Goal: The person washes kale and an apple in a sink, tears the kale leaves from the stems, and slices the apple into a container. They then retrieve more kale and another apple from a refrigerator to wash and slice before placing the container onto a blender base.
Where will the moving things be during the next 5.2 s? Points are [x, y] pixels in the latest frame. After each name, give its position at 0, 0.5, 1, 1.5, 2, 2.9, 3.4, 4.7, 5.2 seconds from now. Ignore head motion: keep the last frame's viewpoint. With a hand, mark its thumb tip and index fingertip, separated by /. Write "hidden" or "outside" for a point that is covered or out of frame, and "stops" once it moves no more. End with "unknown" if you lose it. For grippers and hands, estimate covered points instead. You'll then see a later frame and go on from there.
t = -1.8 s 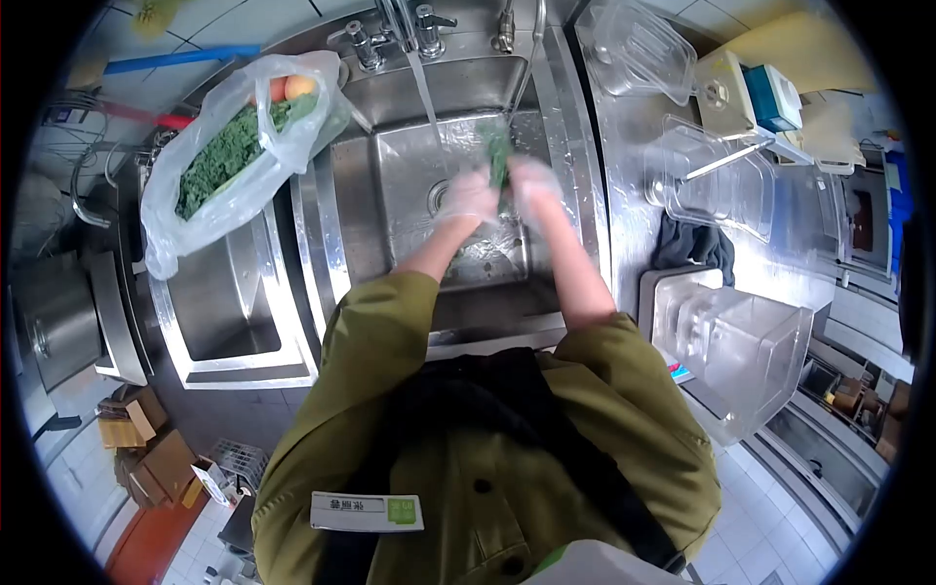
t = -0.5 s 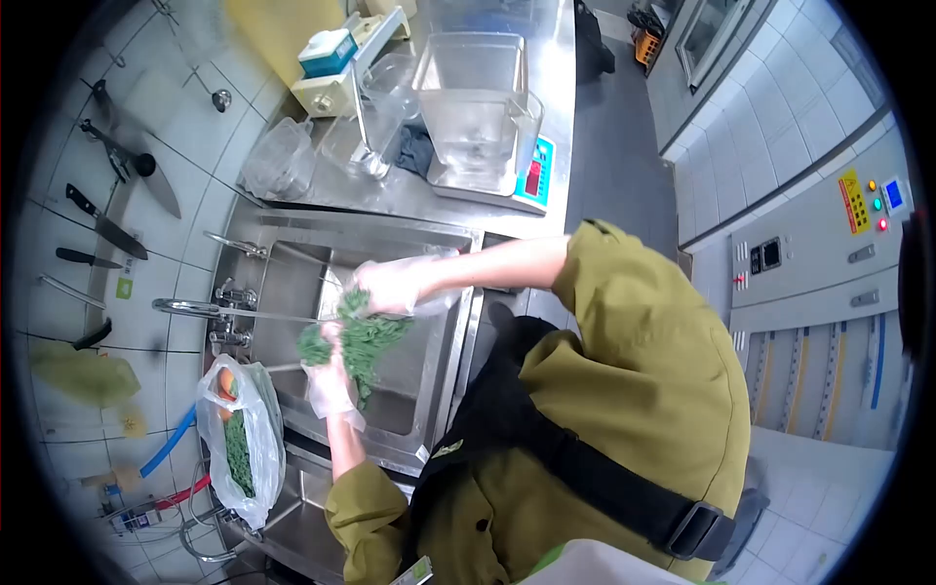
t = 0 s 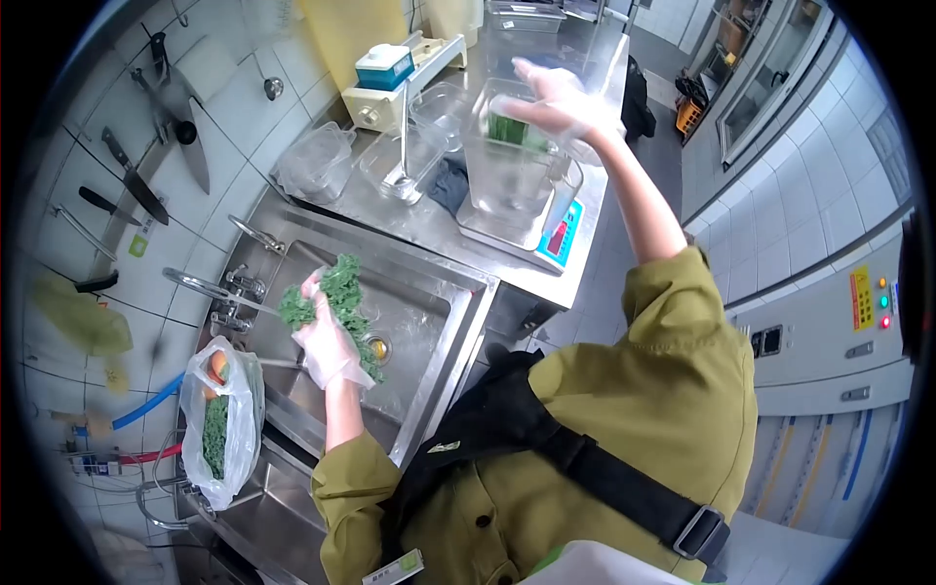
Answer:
torn kale piece: [512, 129] [513, 160] [513, 160] hidden hidden hidden hidden hidden hidden
kale leaf: [336, 300] [369, 279] [357, 252] [464, 78] [431, 158] [505, 164] stops
kale leaf: hidden hidden hidden hidden hidden hidden [218, 425] [255, 342] [292, 327]
left hand: [314, 285]/[317, 275] [309, 267]/[329, 242] [295, 326]/[298, 331] [308, 193]/[309, 216] [402, 151]/[404, 150] [359, 365]/[357, 364] [217, 462]/[212, 454] [263, 349]/[257, 349] [296, 331]/[299, 333]
right hand: [500, 91]/[511, 75] [361, 231]/[354, 221] [387, 185]/[375, 163] [330, 215]/[332, 192] [496, 103]/[499, 91] [544, 100]/[515, 92] [219, 411]/[211, 403] [301, 363]/[296, 338] [283, 319]/[286, 310]

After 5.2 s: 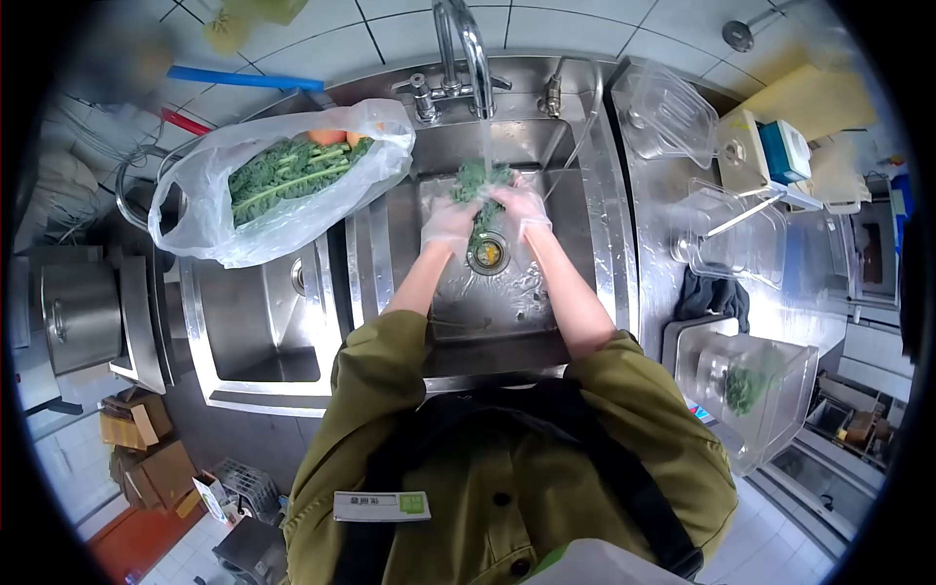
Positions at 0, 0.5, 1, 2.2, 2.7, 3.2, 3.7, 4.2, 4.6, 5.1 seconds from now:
kale leaf: [480, 193] [476, 194] [469, 194] [540, 175] [545, 194] [554, 200] [541, 201] [475, 323] [548, 335] [783, 485]
left hand: [479, 203]/[474, 199] [469, 200]/[474, 200] [457, 209]/[468, 202] [525, 218]/[520, 211] [497, 238]/[493, 223] [489, 237]/[490, 221] [505, 243]/[516, 237] [448, 312]/[455, 306] [468, 298]/[465, 279] [527, 448]/[563, 458]
right hand: [486, 184]/[493, 171] [489, 161]/[490, 159] [488, 166]/[490, 171] [537, 210]/[534, 202] [553, 179]/[546, 175] [573, 171]/[563, 167] [574, 151]/[561, 154] [507, 276]/[508, 266] [499, 303]/[483, 269] [595, 473]/[592, 430]

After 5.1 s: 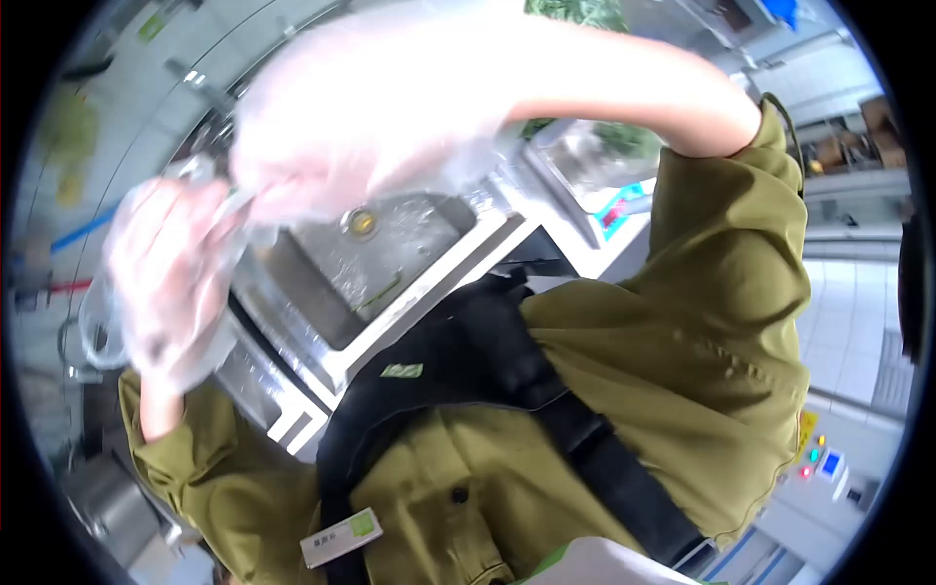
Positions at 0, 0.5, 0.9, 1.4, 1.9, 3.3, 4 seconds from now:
kale leaf: [573, 22] [773, 46] [669, 97] [667, 113] [651, 123] stops
kale leaf: hidden hidden hidden hidden hidden [150, 230] [283, 171]
left hand: [226, 223]/[222, 194] [431, 159]/[461, 91] [353, 125]/[338, 115] [377, 265]/[359, 265] [163, 256]/[178, 186] [146, 250]/[148, 229] [266, 164]/[265, 163]
right hand: [285, 198]/[293, 183] [716, 113]/[712, 95] [733, 70]/[736, 70] [692, 71]/[685, 68] [264, 284]/[250, 259] [214, 244]/[204, 247] [283, 153]/[279, 147]

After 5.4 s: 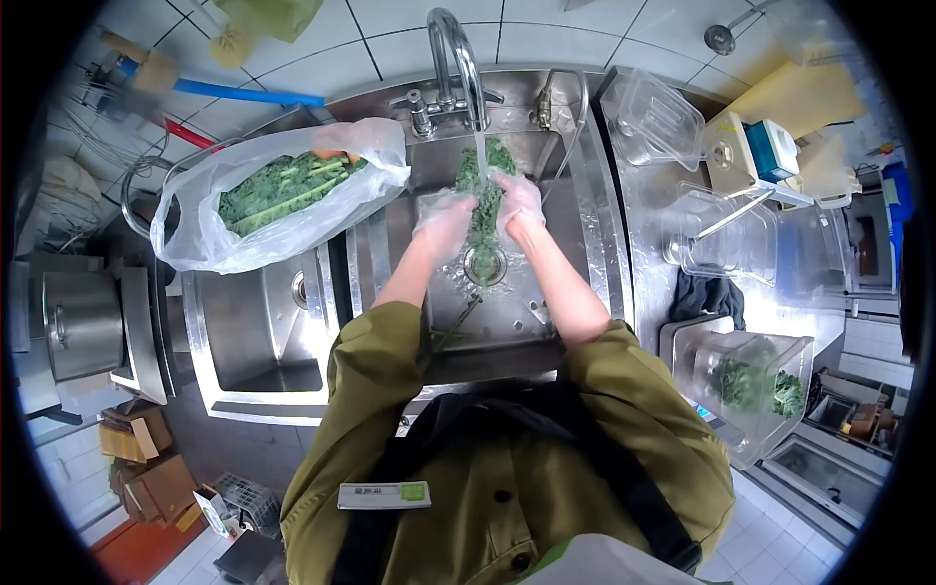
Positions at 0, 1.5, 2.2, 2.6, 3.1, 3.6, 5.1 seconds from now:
kale leaf: [484, 197] [539, 189] [530, 288] [685, 333] [778, 458] [768, 398] [753, 392]
left hand: [476, 207]/[477, 205] [496, 266]/[489, 247] [406, 341]/[419, 326] [344, 465]/[364, 459] [334, 412]/[338, 395] [503, 344]/[524, 320] [267, 281]/[262, 285]
right hand: [498, 171]/[495, 169] [552, 179]/[539, 171] [426, 348]/[424, 320] [488, 459]/[501, 445] [843, 434]/[857, 412] [794, 407]/[802, 393] [270, 237]/[273, 218]

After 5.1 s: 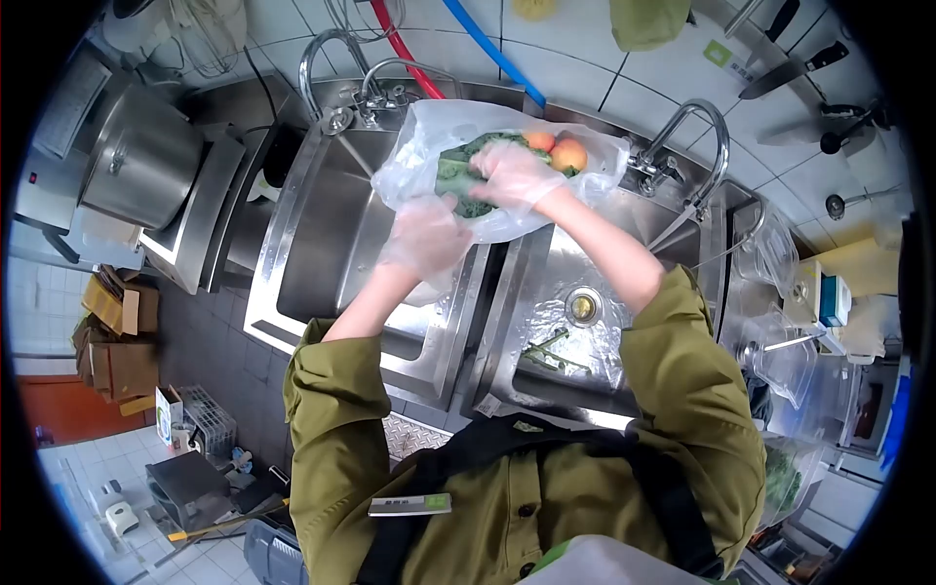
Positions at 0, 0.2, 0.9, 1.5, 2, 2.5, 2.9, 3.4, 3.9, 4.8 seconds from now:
kale leaf: [468, 173] [467, 157] [661, 295] [647, 263] [631, 263] [633, 269] [622, 281] [639, 249] [620, 335] [684, 267]
left hand: [462, 229]/[447, 230] [453, 185]/[437, 195] [663, 292]/[670, 272] [634, 255]/[638, 251] [628, 266]/[634, 252] [628, 286]/[628, 282] [623, 274]/[633, 276] [628, 265]/[621, 252] [603, 337]/[604, 333] [645, 295]/[652, 274]
right hand: [476, 189]/[483, 173] [494, 167]/[502, 165] [683, 270]/[673, 268] [675, 268]/[670, 263] [645, 250]/[638, 245] [652, 243]/[645, 247] [656, 242]/[638, 238] [667, 235]/[646, 232] [643, 317]/[617, 318] [719, 258]/[720, 250]

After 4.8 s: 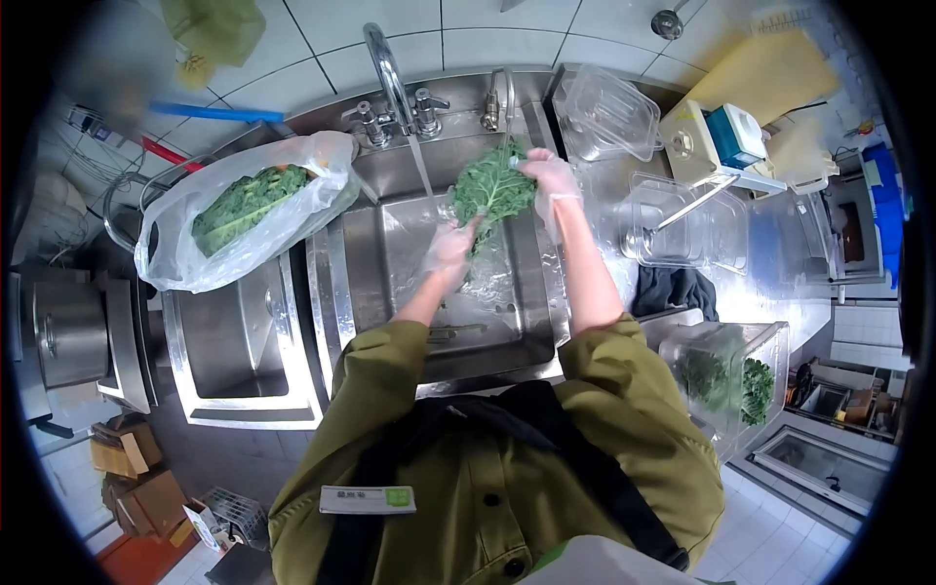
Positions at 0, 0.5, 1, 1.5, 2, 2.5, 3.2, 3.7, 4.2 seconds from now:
kale leaf: [491, 190] [483, 180] [498, 177] [474, 190] [453, 228] [454, 309] [489, 304] [575, 356] [814, 402]
left hand: [469, 238]/[469, 213] [462, 225]/[452, 209] [495, 239]/[462, 209] [414, 241]/[408, 227] [378, 285]/[375, 281] [379, 320]/[384, 323] [337, 400]/[325, 397] [290, 470]/[283, 470] [376, 388]/[360, 396]
right hand: [518, 160]/[524, 150] [522, 135]/[531, 140] [512, 151]/[509, 166] [505, 179]/[499, 185] [486, 229]/[482, 233] [404, 324]/[395, 304] [360, 402]/[373, 386] [436, 473]/[450, 458] [842, 380]/[849, 368]

